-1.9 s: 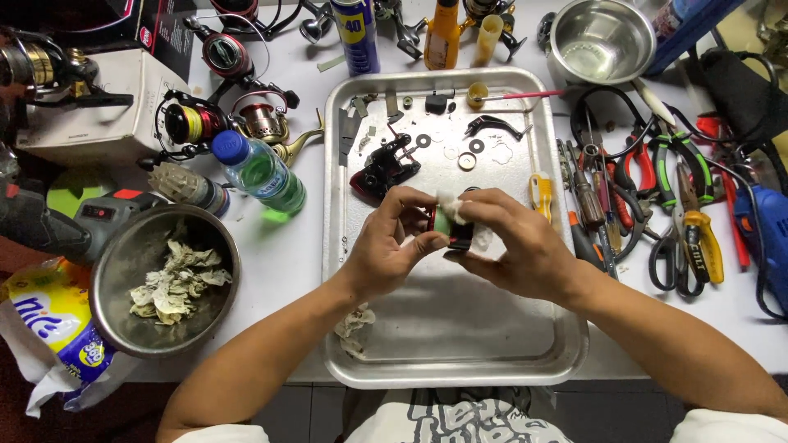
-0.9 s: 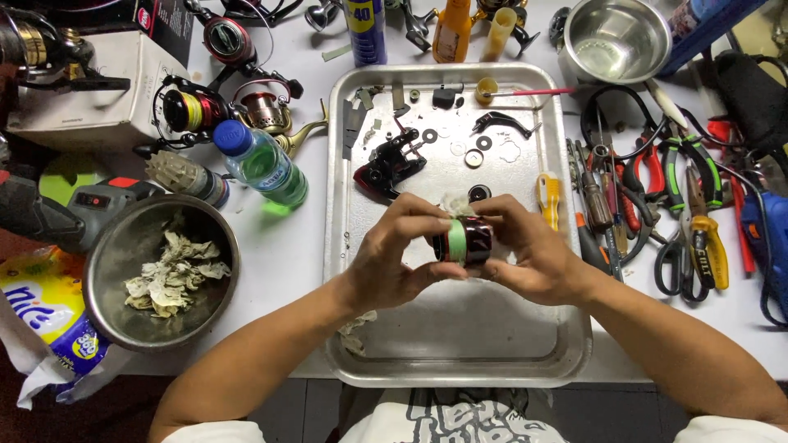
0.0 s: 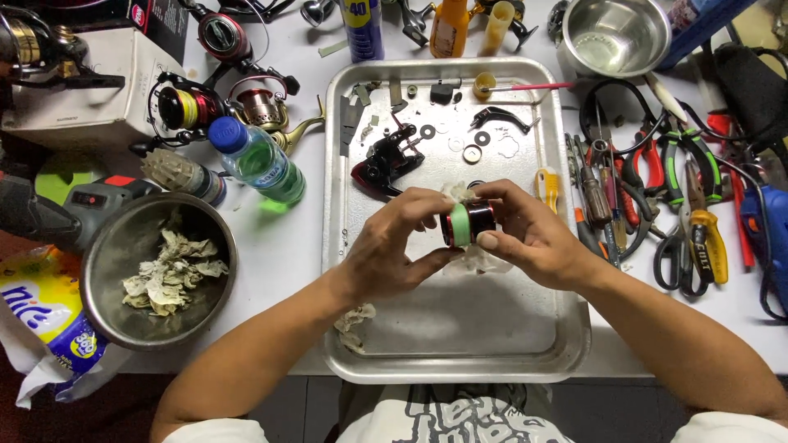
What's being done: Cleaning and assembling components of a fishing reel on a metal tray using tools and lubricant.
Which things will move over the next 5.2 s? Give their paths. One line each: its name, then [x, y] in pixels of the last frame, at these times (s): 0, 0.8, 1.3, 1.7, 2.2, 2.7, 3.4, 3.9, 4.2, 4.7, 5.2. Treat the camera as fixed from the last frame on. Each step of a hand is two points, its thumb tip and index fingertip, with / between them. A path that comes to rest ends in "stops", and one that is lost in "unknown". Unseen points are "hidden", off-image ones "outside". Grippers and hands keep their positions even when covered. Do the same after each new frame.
black and red reel spool with green line: [468, 223] [462, 215] [428, 206] [437, 223] [442, 219] [449, 231] [451, 238] [449, 224] [445, 221] [453, 237] [446, 229]
white tissue: [478, 246] [465, 245] [484, 232] [492, 247] [504, 239] [493, 218] [475, 218] [483, 242] [477, 223] [494, 249] [488, 236]
left hand: [459, 250]/[451, 201] [452, 242]/[437, 189] [439, 234]/[421, 187] [452, 249]/[440, 197] [448, 242]/[452, 199] [455, 257]/[454, 208] [456, 260]/[457, 217] [456, 248]/[452, 200] [453, 238]/[448, 197] [460, 258]/[458, 214] [447, 244]/[440, 204]
right hand: [487, 236]/[467, 194] [479, 245]/[468, 190] [480, 219]/[473, 198] [482, 246]/[474, 235] [477, 235]/[473, 226] [488, 221]/[480, 210] [476, 228]/[472, 235] [481, 220]/[473, 207] [479, 216]/[469, 208] [485, 233]/[482, 214] [487, 215]/[475, 188]

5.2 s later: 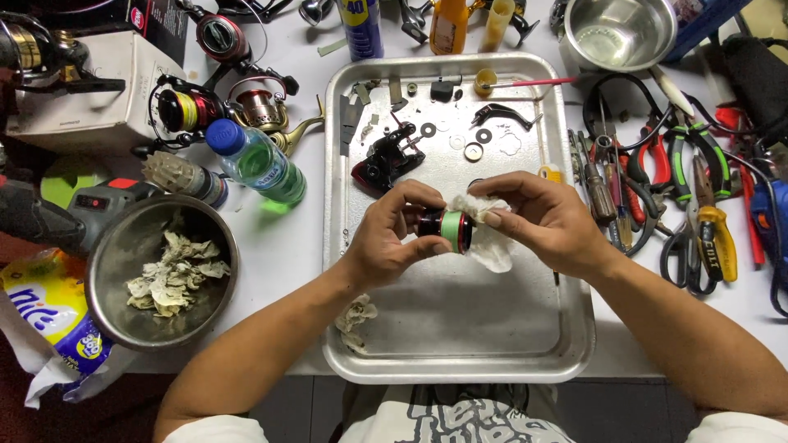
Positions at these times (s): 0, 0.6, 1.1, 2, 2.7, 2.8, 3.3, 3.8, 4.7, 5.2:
black and red reel spool with green line: [446, 229] [432, 242] [448, 225] [453, 243] [450, 241] [451, 237] [452, 233] stops
white tissue: [488, 236] [457, 235] [481, 233] [490, 240] [488, 250] [489, 250] [492, 253] [496, 248] [485, 254] [491, 236]
left hand: [447, 244]/[440, 204] [435, 214]/[441, 210] [456, 253]/[446, 216] [446, 232]/[464, 233] [438, 218]/[450, 239] [438, 226]/[451, 230] [459, 263]/[452, 208] [459, 263]/[451, 213] [459, 248]/[454, 204] [450, 251]/[449, 208]
right hand: [486, 215]/[475, 187] [463, 249]/[455, 241] [460, 246]/[468, 210] [477, 233]/[473, 227] [480, 227]/[474, 224] [481, 223]/[474, 216] [482, 213]/[475, 205] [486, 214]/[478, 207] [477, 237]/[471, 201] [465, 252]/[478, 218]

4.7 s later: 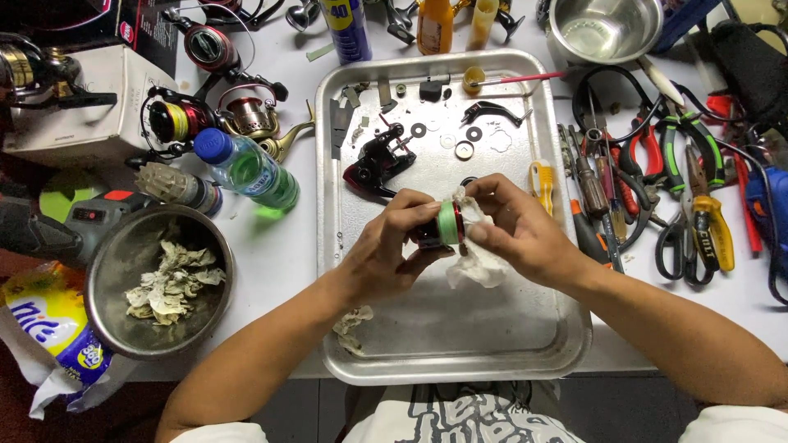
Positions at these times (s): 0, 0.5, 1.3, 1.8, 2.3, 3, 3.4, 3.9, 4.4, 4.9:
black and red reel spool with green line: [440, 224] [444, 228] [438, 226] [437, 218] [441, 224] [448, 232] [433, 207] [441, 224] [442, 221] [439, 216]
white tissue: [477, 252] [480, 234] [477, 232] [489, 241] [493, 253] [493, 237] [471, 225] [479, 232] [486, 246] [491, 243]
left hand: [450, 247]/[443, 203] [441, 250]/[440, 207] [444, 252]/[428, 204] [446, 240]/[426, 202] [443, 247]/[422, 205] [449, 262]/[444, 207] [438, 234]/[415, 186] [438, 242]/[436, 201] [440, 246]/[433, 197] [442, 234]/[448, 214]
right hand: [468, 236]/[462, 200] [456, 251]/[466, 216] [463, 245]/[466, 206] [478, 231]/[464, 212] [476, 235]/[472, 209] [479, 211]/[470, 201] [468, 229]/[460, 189] [477, 219]/[471, 203] [479, 221]/[482, 220] [480, 217]/[473, 209]

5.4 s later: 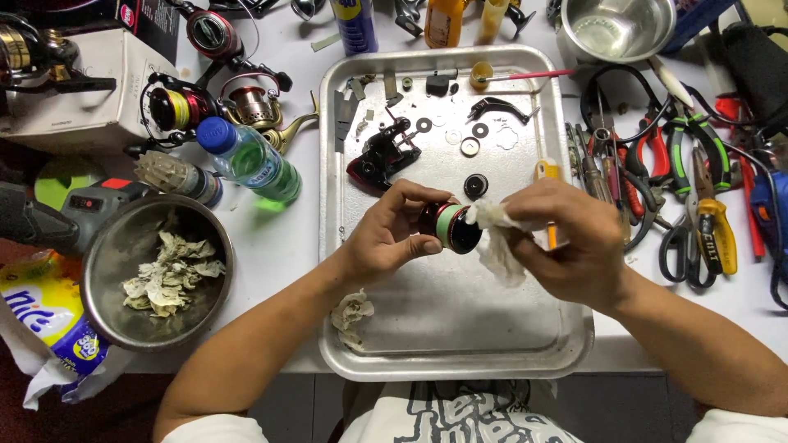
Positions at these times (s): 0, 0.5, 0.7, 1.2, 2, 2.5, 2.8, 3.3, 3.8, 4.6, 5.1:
black and red reel spool with green line: [451, 225] [447, 220] [444, 215] [435, 210] [426, 234] [453, 265] [449, 261] [446, 258] [441, 241] [433, 198] [438, 209]
white tissue: [496, 240] [489, 255] [485, 258] [471, 254] [489, 265] stops
yellow screwdriver: [549, 197] [549, 197] [549, 197] [549, 197] [549, 197] [549, 197] [549, 197] [549, 197] [549, 197] [549, 205] [584, 171]
left hand: [439, 242]/[443, 191] [441, 242]/[439, 192] [440, 239]/[434, 189] [430, 214]/[436, 180] [421, 202]/[442, 229] [436, 215]/[461, 225] [444, 235]/[463, 228] [442, 229]/[466, 228] [438, 219]/[454, 212] [420, 183]/[433, 181] [427, 197]/[435, 190]
right hand: [498, 230]/[502, 219] [485, 243]/[458, 229] [485, 241]/[457, 220] [477, 241]/[448, 219] [469, 260]/[472, 248] [447, 294]/[458, 237] [443, 286]/[455, 232] [449, 288]/[452, 228] [446, 269]/[445, 213] [531, 185]/[567, 157] [589, 132]/[588, 105]

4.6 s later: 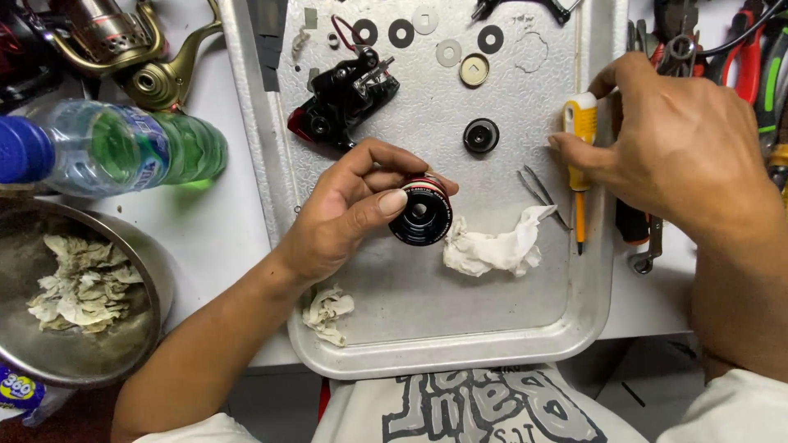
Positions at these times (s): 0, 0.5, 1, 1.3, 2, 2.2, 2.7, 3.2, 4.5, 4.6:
black and red reel spool with green line: [420, 212] [429, 229] [432, 236] [423, 239] hidden hidden hidden hidden [402, 257] [408, 259]
white tissue: [495, 246] [495, 246] [495, 246] [495, 246] [445, 225] [444, 236] [464, 246] [466, 263] [468, 320] [468, 320]
yellow screwdriver: [579, 166] [656, 148] [558, 195] [574, 230] [544, 212] [499, 220] [544, 158] [632, 95] [514, 235] [510, 245]
left hand: [400, 199]/[419, 171] [411, 224]/[422, 187] [417, 233]/[427, 193] [415, 227]/[432, 196] [435, 259]/[404, 204] [420, 244]/[397, 226] [420, 235]/[413, 222] [420, 244]/[416, 234] [438, 259]/[440, 248] [439, 267]/[443, 250]
right hand: [558, 140]/[618, 92] [688, 90]/[691, 21] [560, 211]/[624, 129] [567, 258]/[642, 182] [551, 224]/[612, 163] [505, 227]/[547, 180] [577, 156]/[622, 89] [711, 66]/[762, 3] [534, 252]/[499, 215] [521, 267]/[481, 231]

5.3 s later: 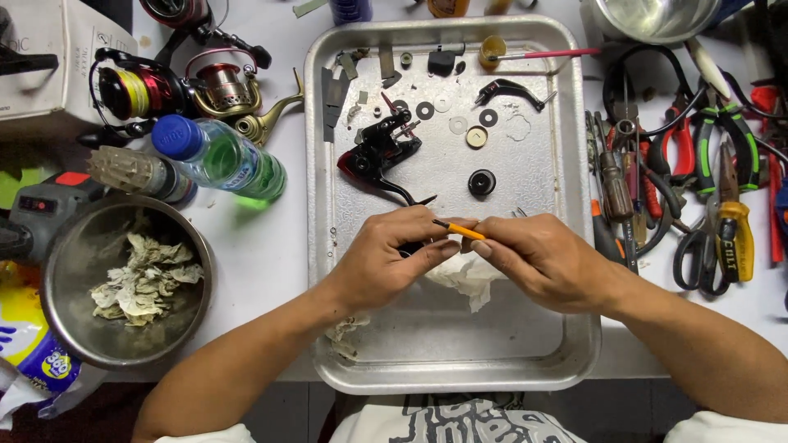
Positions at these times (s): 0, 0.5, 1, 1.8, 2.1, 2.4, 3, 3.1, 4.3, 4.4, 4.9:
black and red reel spool with green line: [412, 246] [407, 244] [392, 242] [421, 222] [418, 215] [418, 221] [450, 182] [453, 174] [445, 200] [445, 202] [446, 208]
yellow screwdriver: [474, 235] [464, 244] [472, 245] [502, 270] stops
pink-handled screwdriver: [629, 170] [629, 170] [629, 170] [629, 161] [646, 145] [728, 133] [686, 91] [676, 109] [563, 164] [561, 155] [557, 154]
left hand: [455, 250]/[464, 233] [452, 245]/[460, 228] [413, 210]/[427, 186] [407, 204]/[417, 171] [391, 180]/[432, 183] [396, 178]/[439, 210] [430, 131]/[481, 182] [434, 120]/[484, 180] [435, 149]/[467, 203] [436, 150]/[466, 208] [440, 150]/[460, 219]
right hand: [477, 241]/[464, 254] [469, 249]/[470, 264] [475, 258]/[488, 261] [617, 94]/[638, 96] [677, 77]/[678, 87] [777, 68]/[739, 94] [591, 112]/[542, 131] [574, 128]/[522, 138] [479, 193]/[471, 175] [480, 188]/[471, 173] [480, 193]/[469, 181]

